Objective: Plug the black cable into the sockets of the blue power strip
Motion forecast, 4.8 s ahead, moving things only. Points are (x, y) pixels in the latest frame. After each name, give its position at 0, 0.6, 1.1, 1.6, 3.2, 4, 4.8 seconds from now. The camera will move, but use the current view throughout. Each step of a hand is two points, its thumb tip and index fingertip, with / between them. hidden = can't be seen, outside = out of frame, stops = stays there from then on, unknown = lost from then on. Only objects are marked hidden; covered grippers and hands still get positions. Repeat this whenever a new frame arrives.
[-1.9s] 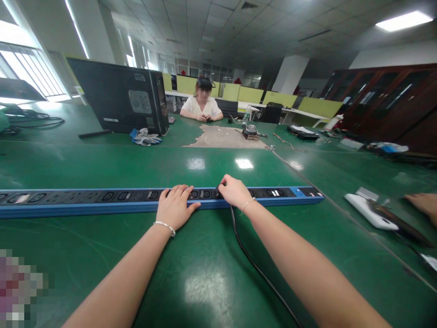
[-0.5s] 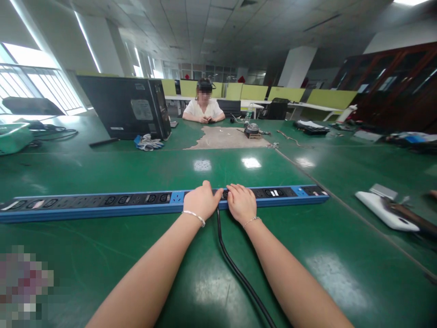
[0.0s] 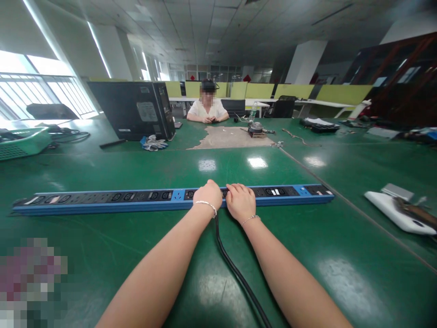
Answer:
black power cable with plug: (225, 255) (177, 252) (168, 257) (175, 258) (137, 264) (137, 265) (159, 260)
left hand: (216, 191)/(213, 190) (183, 178)/(176, 180) (179, 188)/(171, 191) (182, 189)/(174, 194) (138, 190)/(133, 195) (143, 192)/(136, 197) (170, 188)/(166, 194)

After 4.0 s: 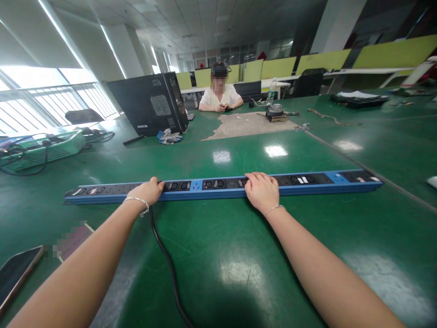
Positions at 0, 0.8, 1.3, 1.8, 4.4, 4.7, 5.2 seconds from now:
black power cable with plug: (163, 249) (183, 246) (189, 245) (193, 250) (228, 245) (230, 247) (233, 247)
left hand: (163, 183)/(157, 188) (187, 178)/(184, 185) (196, 180)/(191, 185) (199, 180)/(190, 184) (237, 178)/(230, 179) (233, 178)/(227, 182) (237, 177)/(228, 183)

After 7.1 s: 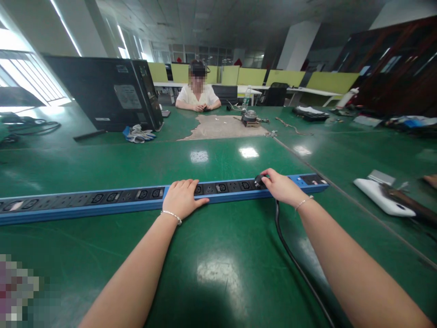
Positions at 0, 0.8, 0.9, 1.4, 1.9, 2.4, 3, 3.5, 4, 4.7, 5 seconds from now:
black power cable with plug: (285, 244) (285, 251) (284, 250) (297, 239) (334, 249) (331, 253) (322, 252) (317, 249) (339, 248) (331, 249) (335, 252)
right hand: (263, 178)/(261, 176) (259, 183)/(258, 181) (259, 184)/(258, 182) (282, 162)/(281, 157) (297, 177)/(299, 177) (291, 176)/(295, 179) (291, 178)/(294, 180) (303, 172)/(306, 173) (308, 175)/(310, 177) (301, 179)/(304, 179) (305, 177)/(309, 178)

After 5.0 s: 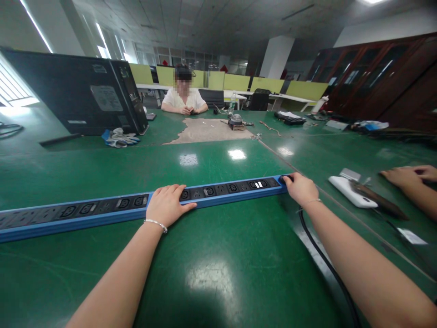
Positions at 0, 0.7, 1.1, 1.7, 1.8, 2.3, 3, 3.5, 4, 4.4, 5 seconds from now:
black power cable with plug: (315, 245) (309, 246) (308, 248) (309, 249) (309, 251) (295, 242) (272, 244) (276, 244) (273, 246) (268, 241) (275, 239)
right hand: (286, 176)/(290, 177) (277, 176)/(281, 178) (274, 178)/(278, 180) (274, 179)/(276, 179) (274, 179)/(276, 179) (274, 179)/(275, 180) (249, 180)/(247, 178) (248, 180)/(247, 180) (244, 184)/(245, 182) (244, 183)/(245, 182) (251, 165)/(246, 164)

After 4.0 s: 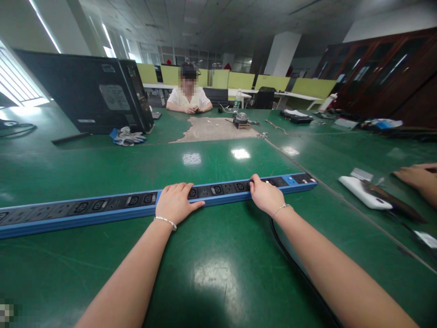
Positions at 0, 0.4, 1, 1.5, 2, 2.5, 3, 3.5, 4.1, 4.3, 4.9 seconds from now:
black power cable with plug: (281, 246) (276, 241) (285, 238) (236, 244) (222, 248) (224, 249) (231, 248) (219, 253) (217, 249) (214, 248) (211, 244)
left hand: (203, 202)/(194, 185) (203, 202)/(193, 185) (202, 201)/(193, 185) (203, 202)/(194, 186) (196, 198)/(193, 186) (202, 201)/(193, 186) (202, 202)/(193, 186) (198, 200)/(193, 185) (206, 201)/(209, 182) (208, 196)/(212, 186) (206, 191)/(211, 187)
right hand: (252, 183)/(252, 181) (252, 182)/(252, 181) (260, 164)/(255, 163) (209, 182)/(205, 183) (203, 190)/(202, 186) (204, 182)/(205, 182) (205, 184)/(205, 184) (203, 191)/(204, 186) (232, 181)/(226, 178) (234, 189)/(230, 181) (228, 193)/(226, 183)

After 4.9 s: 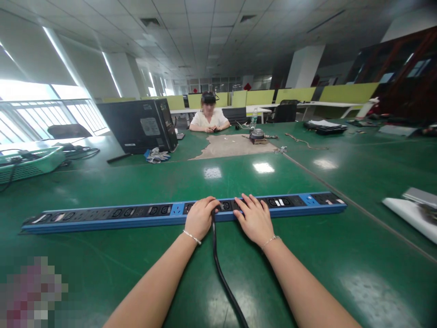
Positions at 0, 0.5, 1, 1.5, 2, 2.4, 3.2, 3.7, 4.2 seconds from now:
black power cable with plug: (216, 261) (160, 266) (163, 270) (167, 271) (144, 267) (145, 274) (135, 278) (134, 278) (111, 269)
left hand: (214, 207)/(220, 202) (171, 201)/(175, 191) (178, 208)/(183, 200) (179, 212)/(184, 205) (141, 200)/(143, 190) (139, 210)/(143, 203) (145, 212)/(147, 206) (143, 213)/(146, 203) (128, 198)/(127, 188)

